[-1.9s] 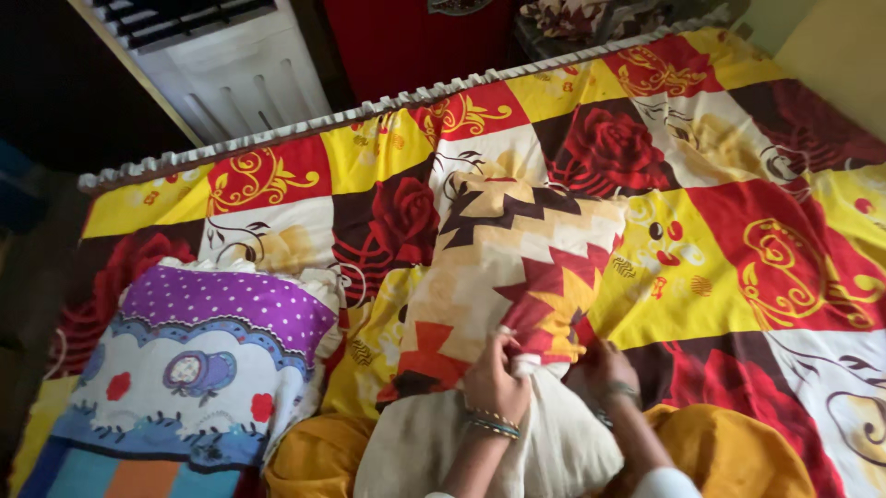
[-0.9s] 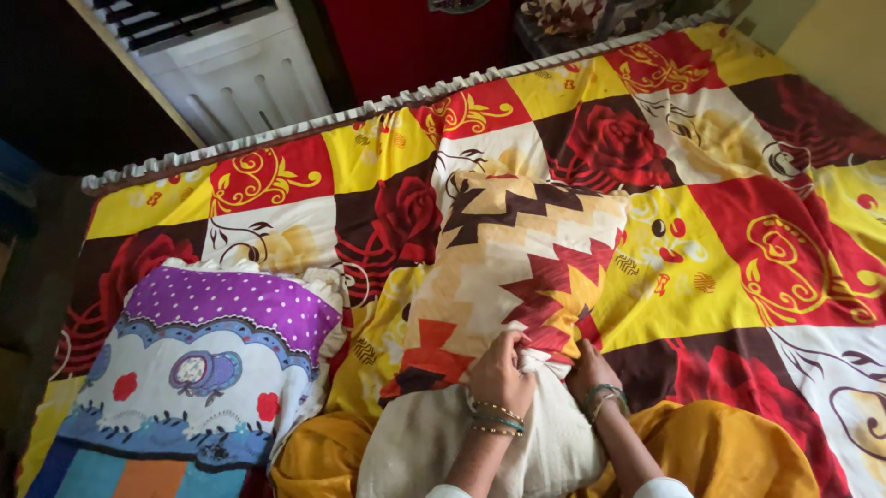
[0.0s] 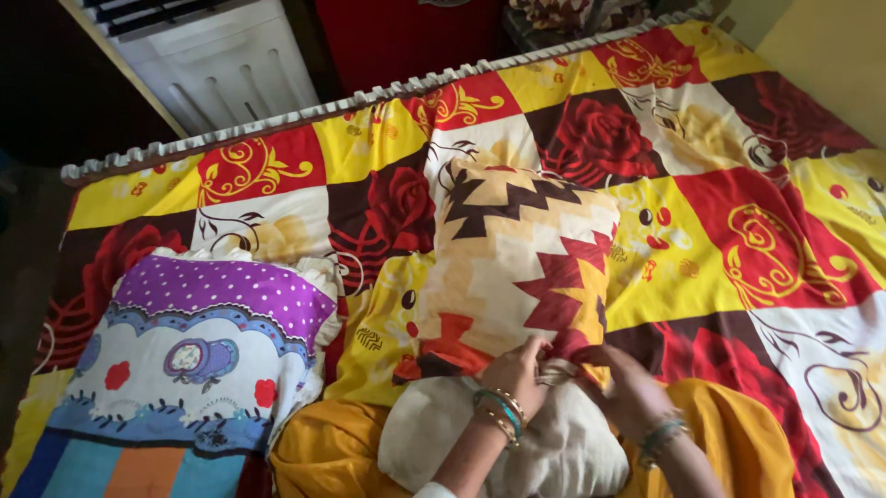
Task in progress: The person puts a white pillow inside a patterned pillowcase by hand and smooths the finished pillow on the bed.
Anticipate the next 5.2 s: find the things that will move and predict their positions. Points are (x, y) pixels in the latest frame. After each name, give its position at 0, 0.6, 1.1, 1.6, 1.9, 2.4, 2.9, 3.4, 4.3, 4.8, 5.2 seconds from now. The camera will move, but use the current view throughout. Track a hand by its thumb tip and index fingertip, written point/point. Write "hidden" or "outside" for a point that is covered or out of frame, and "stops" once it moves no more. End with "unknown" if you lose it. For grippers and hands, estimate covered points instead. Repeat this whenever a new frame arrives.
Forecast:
white pillow: (501, 436) (495, 443) (495, 444) (492, 448) (489, 446) (501, 443) (504, 445) (514, 452) (498, 458) (503, 456) (512, 448)
left hand: (552, 372)/(545, 345) (500, 380)/(504, 357) (469, 364)/(477, 349) (466, 379)/(454, 357) (411, 386)/(409, 363) (405, 403)/(408, 374) (486, 377)/(482, 365) (464, 389)/(459, 373) (480, 387)/(469, 382) (437, 399)/(443, 383) (419, 399)/(423, 370)
right hand: (585, 381)/(588, 352) (537, 399)/(534, 355) (531, 398)/(549, 373) (539, 392)/(543, 377) (553, 391)/(552, 375) (582, 365)/(592, 340) (591, 370)/(588, 365) (577, 403)/(589, 368) (497, 390)/(505, 346) (582, 385)/(587, 340) (598, 368)/(613, 344)

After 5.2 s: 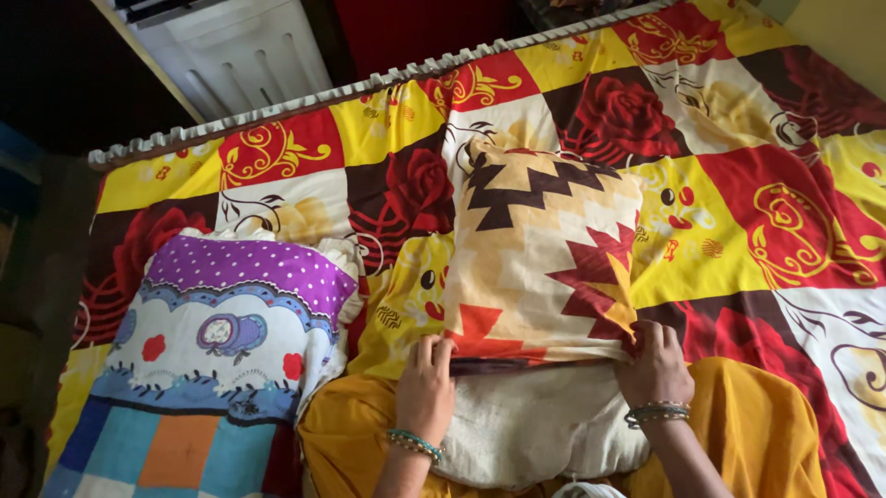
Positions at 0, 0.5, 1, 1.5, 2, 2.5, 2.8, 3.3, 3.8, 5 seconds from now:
white pillow: (536, 423) (499, 423) (521, 423) (523, 413) (511, 407) (515, 411) (521, 406) (513, 397) (519, 415) (520, 391)
left hand: (445, 374)/(449, 347) (570, 393)/(563, 343) (520, 362)/(523, 323) (526, 348)/(529, 317) (509, 347)/(505, 325) (568, 357)/(555, 303) (531, 324)/(535, 310) (520, 296)/(518, 286) (549, 348)/(542, 334) (475, 350)/(452, 315)
right hand: (622, 347)/(638, 324) (596, 344)/(596, 315) (604, 362)/(608, 338) (611, 360)/(623, 338) (596, 361)/(596, 341) (600, 341)/(611, 325) (596, 351)/(627, 323) (610, 357)/(598, 385) (578, 368)/(580, 334) (559, 373)/(549, 333)

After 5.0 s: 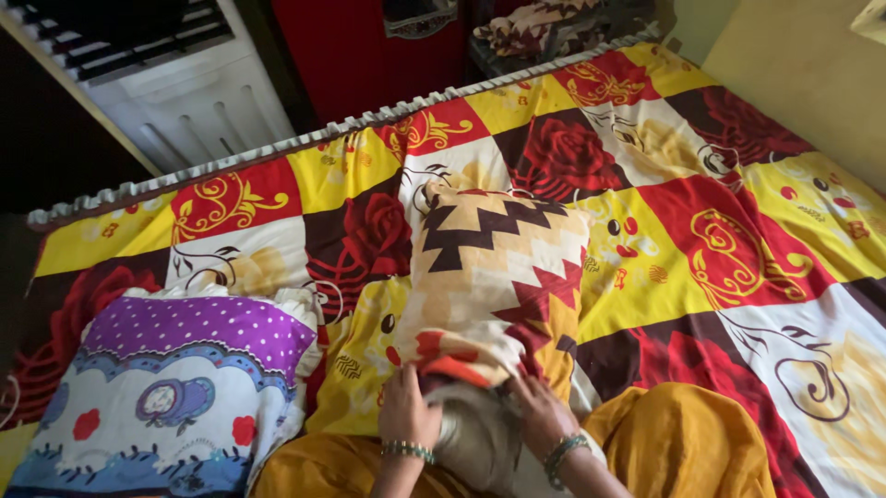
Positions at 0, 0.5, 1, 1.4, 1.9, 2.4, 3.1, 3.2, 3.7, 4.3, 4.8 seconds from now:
geometric patterned pillowcase: (496, 288) (487, 308) (488, 303) (486, 296) (494, 297) (490, 308) (494, 275) (495, 286) stops
white pillow: (485, 436) (503, 463) (511, 459) (487, 456) (503, 474) (517, 478) (515, 390) (525, 410) (502, 421) stops
left hand: (438, 396)/(412, 361) (416, 456)/(397, 412) (434, 422)/(420, 418) (453, 395)/(446, 395) (496, 409)/(482, 394) (441, 491)/(433, 442) (453, 382)/(447, 354) (453, 395)/(440, 370) (472, 403)/(456, 380) (451, 400)/(450, 393) (488, 423)/(471, 415)
right hand: (522, 413)/(510, 373) (566, 438)/(570, 413) (563, 403)/(573, 412) (519, 410)/(529, 384) (535, 389)/(539, 366) (572, 443)/(579, 409) (561, 369)/(574, 348) (563, 371)/(574, 362) (521, 397)/(524, 379) (570, 367)/(567, 347) (536, 377)/(539, 345)

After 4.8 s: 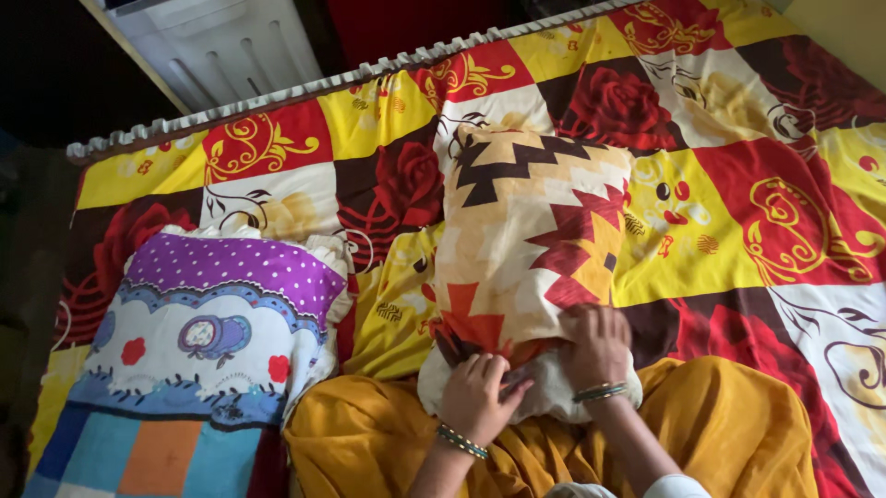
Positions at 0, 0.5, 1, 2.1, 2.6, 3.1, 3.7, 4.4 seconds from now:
white pillow: (537, 385) (528, 385) (533, 388) (542, 391) (547, 392) (546, 395) (545, 394) (542, 411)
left hand: (518, 381)/(501, 371) (528, 380)/(518, 357) (516, 375)/(512, 354) (532, 389)/(523, 349) (536, 394)/(526, 353) (535, 398)/(524, 361) (534, 395)/(525, 364) (479, 399)/(488, 381)
right hand: (569, 340)/(575, 308) (534, 340)/(547, 307) (565, 341)/(589, 298) (624, 332)/(630, 297) (619, 333)/(618, 302) (624, 305)/(634, 285) (614, 318)/(608, 297) (606, 370)/(609, 347)

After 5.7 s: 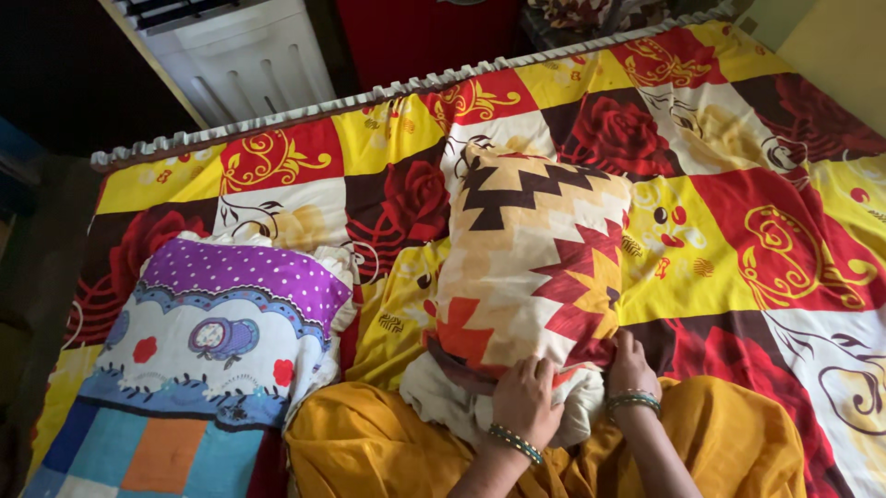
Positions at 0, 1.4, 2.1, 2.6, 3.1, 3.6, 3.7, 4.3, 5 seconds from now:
white pillow: (485, 408) (479, 396) (478, 403) (465, 391) (439, 393) (464, 415) (466, 415) (498, 392) (501, 389)
left hand: (561, 401)/(554, 372) (545, 355)/(540, 350) (556, 413)/(550, 373) (547, 353)/(534, 347) (522, 407)/(511, 397) (406, 393)/(426, 353) (407, 391)/(428, 342) (450, 333)/(442, 319) (459, 330)/(449, 322)
right hand: (622, 358)/(618, 344) (598, 382)/(602, 363) (594, 380)/(608, 375) (601, 397)/(609, 381) (562, 432)/(565, 418) (540, 457)/(556, 407) (537, 459)/(551, 414) (548, 428)/(570, 382) (512, 423)/(524, 345)

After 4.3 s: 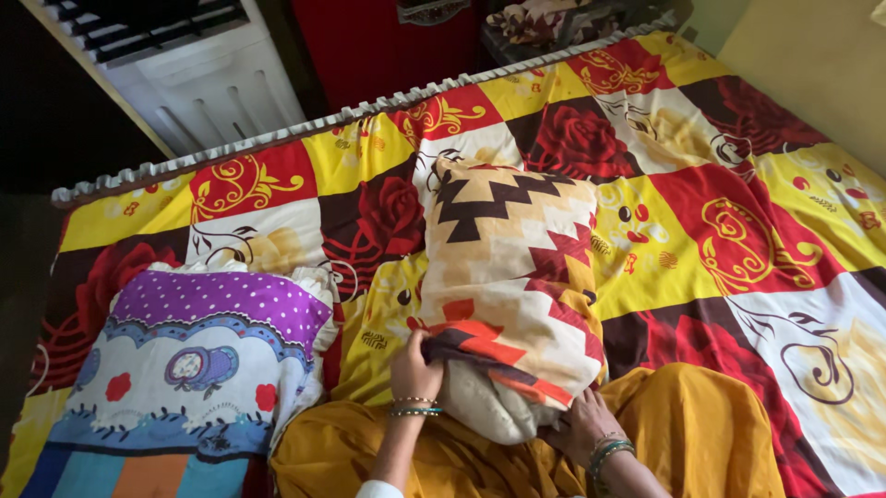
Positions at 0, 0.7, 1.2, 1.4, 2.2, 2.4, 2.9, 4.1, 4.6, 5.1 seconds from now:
white pillow: (490, 404) (493, 400) (522, 360) (527, 355) (484, 409) (489, 417) (490, 412) (521, 375) (515, 369) (509, 402)
left hand: (440, 347)/(431, 334) (448, 344)/(438, 337) (489, 367)/(457, 352) (482, 377)/(455, 363) (434, 408)/(431, 372) (424, 439)/(442, 409) (454, 415)/(450, 392) (459, 341)/(439, 325) (440, 303)/(416, 300) (489, 399)/(472, 387)
right hand: (542, 436)/(560, 388) (506, 433)/(513, 354) (548, 388)/(567, 348) (549, 380)/(574, 347) (508, 451)/(507, 386) (519, 432)/(522, 390) (518, 427)/(525, 389) (575, 367)/(588, 352) (597, 357)/(588, 353) (566, 388)/(581, 366)

